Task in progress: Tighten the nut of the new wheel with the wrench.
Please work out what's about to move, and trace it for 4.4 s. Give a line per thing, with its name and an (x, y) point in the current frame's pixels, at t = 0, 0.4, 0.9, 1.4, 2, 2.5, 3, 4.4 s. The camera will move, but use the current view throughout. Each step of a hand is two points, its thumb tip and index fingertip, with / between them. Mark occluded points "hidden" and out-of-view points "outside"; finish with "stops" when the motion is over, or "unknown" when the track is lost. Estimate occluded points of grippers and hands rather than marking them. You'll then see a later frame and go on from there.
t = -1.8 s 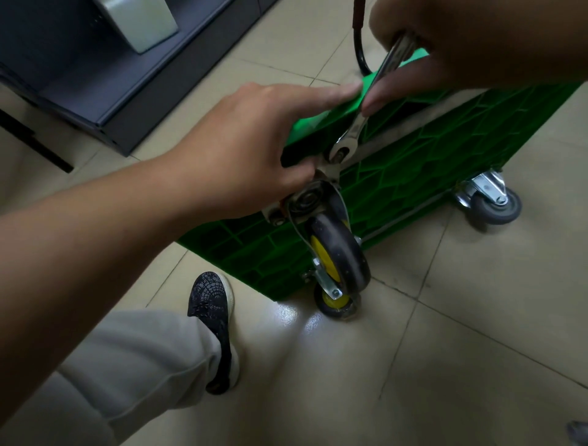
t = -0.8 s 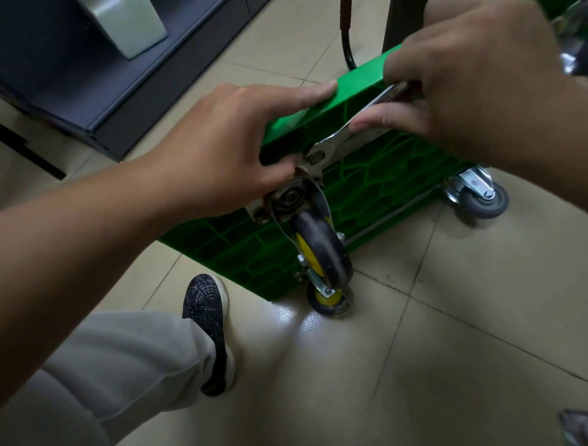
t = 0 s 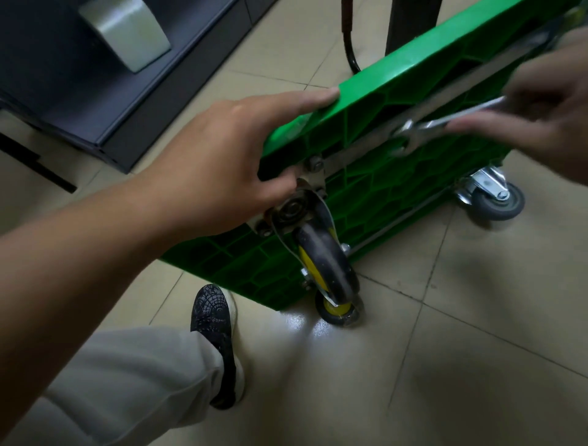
silver open-end wrench: (459, 117) (389, 171) (380, 167) (347, 210) (402, 195) hidden hidden (353, 253)
right hand: (441, 128)/(497, 129) (376, 173)/(422, 160) (363, 176)/(408, 157) (342, 209)/(363, 231) (393, 198)/(411, 197) unknown

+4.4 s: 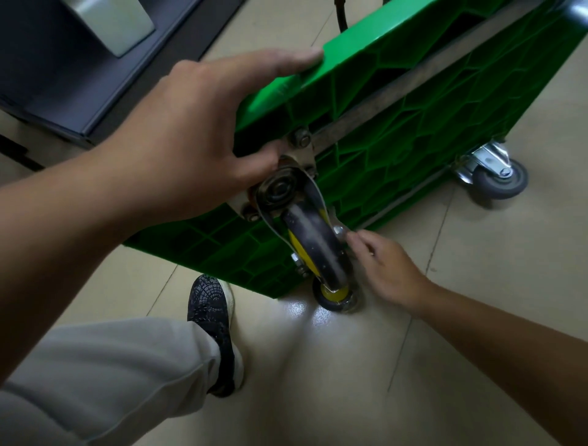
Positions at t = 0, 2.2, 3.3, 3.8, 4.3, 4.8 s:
silver open-end wrench: (347, 236) hidden (372, 140) (360, 122) (346, 133) (339, 188)
right hand: (347, 232)/(352, 254) (314, 262)/(305, 259) (378, 132)/(397, 115) (365, 114)/(379, 104) (362, 123)/(378, 115) (333, 190)/(343, 209)

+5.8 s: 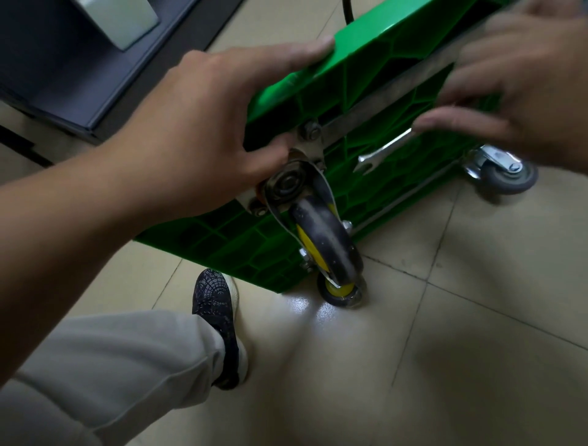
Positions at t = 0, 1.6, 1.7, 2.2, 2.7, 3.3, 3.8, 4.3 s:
silver open-end wrench: (406, 136) (380, 133) (378, 131) (338, 185) (363, 224) (353, 118) (349, 127) (358, 135)
right hand: (416, 115)/(448, 110) (369, 120)/(418, 104) (364, 129)/(409, 112) (342, 189)/(351, 210) (370, 231)/(369, 243) (365, 118)/(378, 120) (356, 107)/(383, 102) (360, 126)/(374, 117)

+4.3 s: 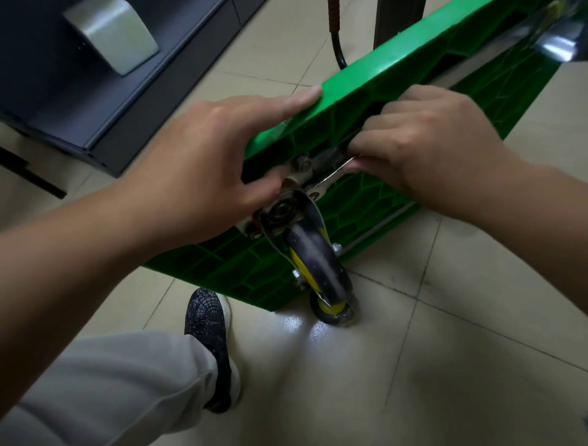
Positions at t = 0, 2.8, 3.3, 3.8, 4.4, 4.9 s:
silver open-end wrench: (345, 166) hidden (349, 157) (342, 205) (367, 245) (374, 163)

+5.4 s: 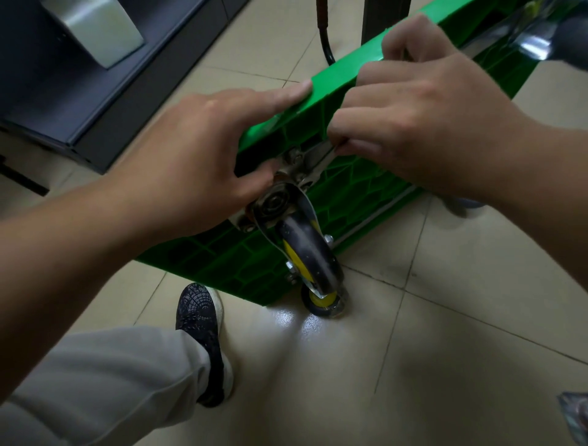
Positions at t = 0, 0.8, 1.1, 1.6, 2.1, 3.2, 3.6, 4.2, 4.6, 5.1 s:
silver open-end wrench: (329, 156) (354, 162) (353, 170) (352, 172) (351, 175) (393, 143) (333, 137) (331, 141) (328, 152) (345, 150)
right hand: (343, 120)/(348, 124) (355, 155)/(373, 154) (354, 170)/(370, 168) (351, 174)/(367, 172) (352, 175)/(365, 175) (399, 133)/(424, 119) (344, 124)/(358, 98) (352, 198)/(353, 174) (341, 136)/(356, 115) (339, 149)/(358, 132)

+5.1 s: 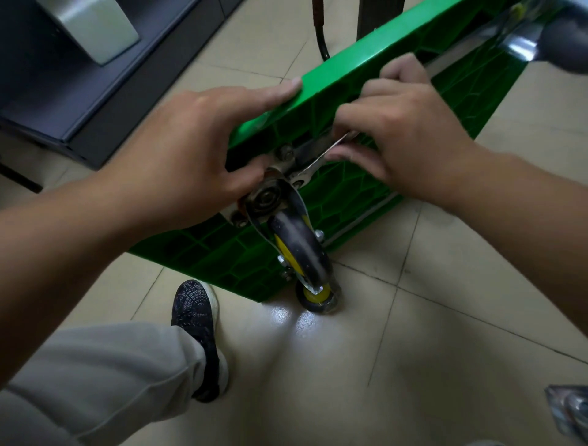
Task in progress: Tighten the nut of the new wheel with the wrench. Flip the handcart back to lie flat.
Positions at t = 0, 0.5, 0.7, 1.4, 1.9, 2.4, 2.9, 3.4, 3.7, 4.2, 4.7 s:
silver open-end wrench: (334, 146) (341, 149) (342, 149) (353, 115) outside outside outside outside outside hidden hidden
left hand: (267, 161)/(292, 77) (271, 158)/(293, 75) (270, 159)/(295, 73) (267, 156)/(295, 72) (268, 163)/(301, 81) outside outside/(557, 432) (530, 439)/(526, 413) (569, 429)/(563, 399) outside unknown
right hand: (330, 146)/(349, 130) (332, 152)/(350, 140) (332, 152)/(350, 139) (355, 106)/(379, 99) outside outside outside outside outside (560, 36)/(557, 27) unknown

